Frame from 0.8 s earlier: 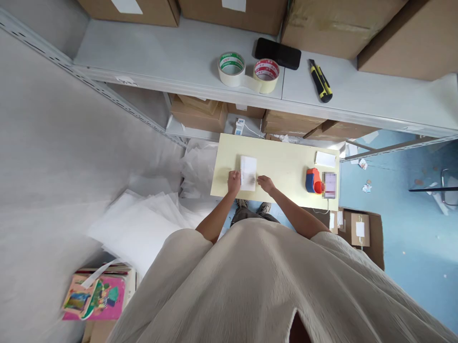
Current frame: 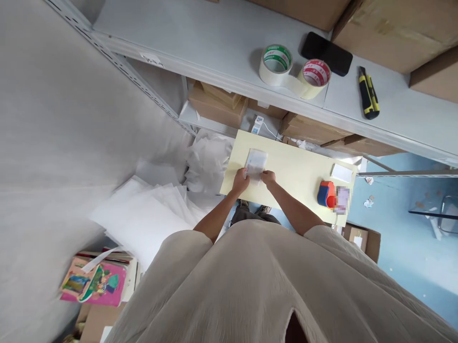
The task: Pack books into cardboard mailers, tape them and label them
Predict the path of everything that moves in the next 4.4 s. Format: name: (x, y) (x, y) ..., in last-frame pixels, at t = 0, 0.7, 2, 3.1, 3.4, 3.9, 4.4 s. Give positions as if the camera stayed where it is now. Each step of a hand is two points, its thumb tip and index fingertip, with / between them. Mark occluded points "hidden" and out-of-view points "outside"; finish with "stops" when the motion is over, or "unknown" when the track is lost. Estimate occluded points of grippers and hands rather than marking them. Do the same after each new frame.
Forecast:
small pink book in white foam wrap: (255, 163) (244, 150) (249, 158) stops
left hand: (247, 176)/(248, 170) (243, 172)/(245, 162) (235, 243)/(229, 231) outside outside outside outside
right hand: (260, 177)/(259, 175) (250, 163)/(251, 160) (254, 227)/(254, 225) outside/(143, 341) outside outside outside

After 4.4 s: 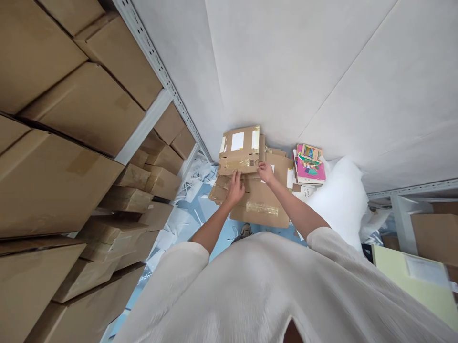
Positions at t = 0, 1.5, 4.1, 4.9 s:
small cardboard mailer box with white labels: (239, 150) outside (452, 326) outside
left hand: (243, 184)/(241, 170) (382, 290)/(407, 292) (424, 279)/(427, 282) outside
right hand: (256, 169)/(258, 166) (402, 316)/(405, 319) unknown

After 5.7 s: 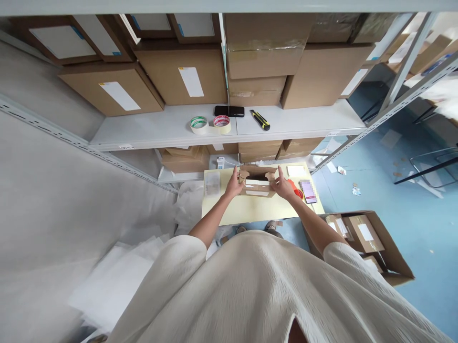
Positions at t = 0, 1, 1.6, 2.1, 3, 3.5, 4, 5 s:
blue and orange tape dispenser: (296, 190) (296, 190) (289, 189) (286, 189) (273, 169) hidden hidden (267, 174)
left hand: (244, 183)/(236, 166) (246, 184)/(247, 174) (257, 184)/(256, 175) (260, 185)/(258, 176) (257, 186)/(259, 177) (255, 182)/(257, 175) (265, 168)/(262, 165) (260, 172)/(252, 167)
right hand: (272, 183)/(276, 170) (272, 181)/(271, 178) (289, 188)/(290, 189) (289, 191)/(289, 193) (275, 174)/(281, 170) unknown

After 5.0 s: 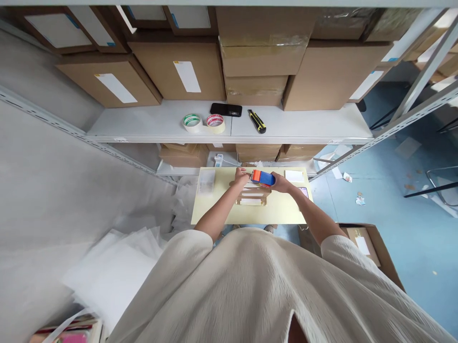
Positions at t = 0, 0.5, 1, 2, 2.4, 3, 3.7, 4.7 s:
blue and orange tape dispenser: (263, 177) (261, 176) (260, 178) (260, 178) (257, 178) (253, 177) (258, 178) (295, 183)
left hand: (253, 175)/(246, 169) (230, 177)/(224, 173) (229, 180)/(222, 177) (236, 184)/(232, 181) (242, 184)/(241, 171) (247, 186)/(244, 170) (246, 187)/(244, 173) (245, 188)/(243, 173)
right hand: (263, 188)/(269, 180) (262, 187)/(267, 177) (265, 187)/(271, 179) (266, 188)/(272, 180) (266, 189)/(268, 178) (261, 185)/(261, 177) (270, 186)/(267, 180) (305, 190)/(302, 183)

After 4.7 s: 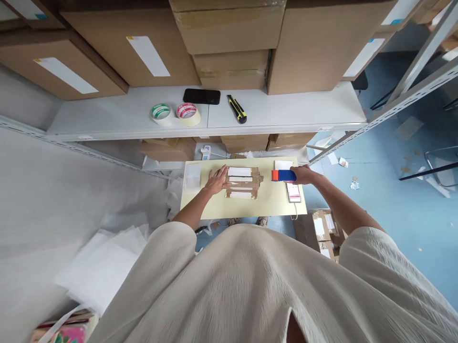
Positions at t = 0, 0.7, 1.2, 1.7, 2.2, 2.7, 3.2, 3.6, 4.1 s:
small cardboard mailer box with white labels: (242, 182) (245, 182) (244, 182) (244, 183) (238, 181) stops
blue and orange tape dispenser: (283, 175) (269, 176) (273, 176) (274, 181) (278, 182) stops
left hand: (231, 182)/(229, 167) (237, 183)/(230, 168) (238, 183)/(231, 168) (239, 186)/(232, 169) (234, 184)/(223, 165) (225, 188)/(216, 177) (227, 179)/(216, 169) (219, 177)/(214, 174) (216, 178)/(216, 173)
right hand: (294, 183)/(291, 175) (280, 183)/(274, 176) (271, 182)/(278, 178) (274, 186)/(277, 184) (250, 172)/(256, 167) (251, 185)/(255, 181) (249, 177)/(256, 168) (259, 174)/(258, 170) unknown

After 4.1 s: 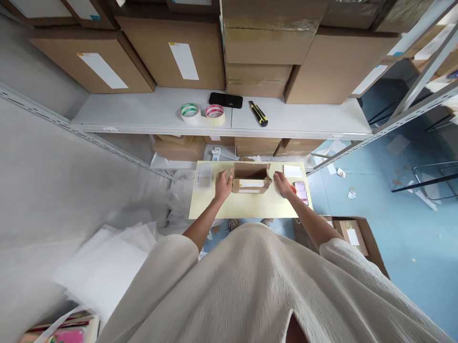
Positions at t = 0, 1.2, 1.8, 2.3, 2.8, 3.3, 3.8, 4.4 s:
small pink book in white foam wrap: (204, 176) (204, 176) (204, 176) (204, 176) (204, 176) (204, 174) (206, 170) (207, 165)
left hand: (231, 176)/(230, 171) (243, 195)/(243, 185) (242, 195)/(243, 184) (240, 195)/(242, 185) (231, 190)/(236, 182) (203, 181)/(201, 179) unknown

